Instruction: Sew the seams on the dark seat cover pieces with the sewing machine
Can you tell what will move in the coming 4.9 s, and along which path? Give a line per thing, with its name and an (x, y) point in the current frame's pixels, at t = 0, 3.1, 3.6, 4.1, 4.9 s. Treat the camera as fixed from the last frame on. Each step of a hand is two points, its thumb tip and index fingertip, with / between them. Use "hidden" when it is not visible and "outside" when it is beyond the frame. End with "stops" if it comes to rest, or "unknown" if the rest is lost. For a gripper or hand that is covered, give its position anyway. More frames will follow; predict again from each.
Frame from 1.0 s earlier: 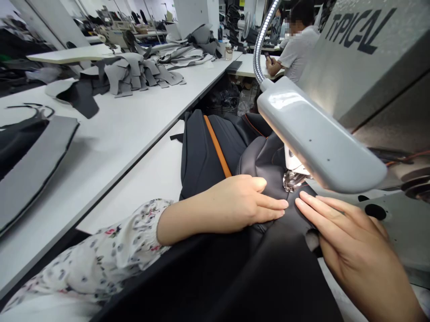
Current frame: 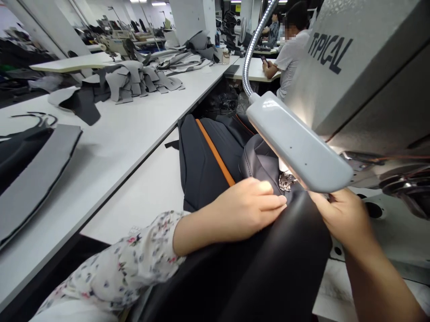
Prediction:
dark seat cover with orange stripe: (249, 174) (259, 192) (254, 177) (246, 187) (247, 194)
left hand: (276, 219)/(283, 212) (277, 233)/(279, 240) (271, 207)/(278, 220) (265, 223)/(273, 238) (301, 251)/(291, 256)

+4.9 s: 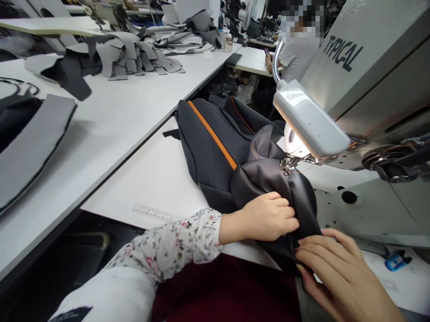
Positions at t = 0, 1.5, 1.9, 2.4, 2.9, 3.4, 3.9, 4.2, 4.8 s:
dark seat cover with orange stripe: (250, 176) (257, 160) (253, 150) (249, 158) (244, 158) (243, 151) (244, 152) (246, 158) (245, 152)
left hand: (293, 221)/(284, 226) (276, 192)/(280, 190) (278, 182)/(279, 186) (269, 204)/(270, 208) (274, 194)/(267, 199) (272, 193)/(270, 194) (279, 187)/(272, 191) (284, 189)/(278, 191) (285, 181)/(278, 188)
right hand: (307, 259)/(296, 263) (310, 192)/(298, 192) (310, 175)/(300, 177) (289, 210)/(276, 204) (304, 218)/(283, 201) (305, 216)/(287, 200) (303, 204)/(287, 195) (303, 194)/(289, 192) unknown

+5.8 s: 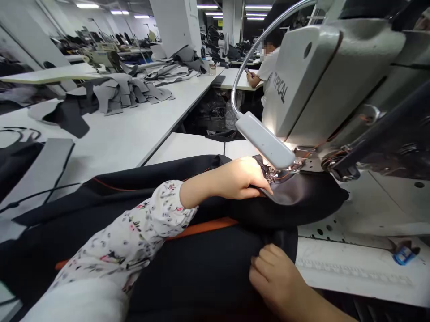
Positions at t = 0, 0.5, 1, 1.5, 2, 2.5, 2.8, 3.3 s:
dark seat cover with orange stripe: (202, 250) (209, 255) (196, 250) (208, 246) (218, 238) (218, 241) (215, 243) (212, 246)
left hand: (265, 195)/(273, 199) (268, 197)/(272, 200) (271, 206)/(272, 204) (270, 202)/(272, 202) (269, 196)/(273, 200) (265, 196)/(272, 198) (262, 197)/(272, 200) (270, 201)/(271, 198)
right hand: (264, 276)/(258, 282) (318, 270)/(294, 267) unknown

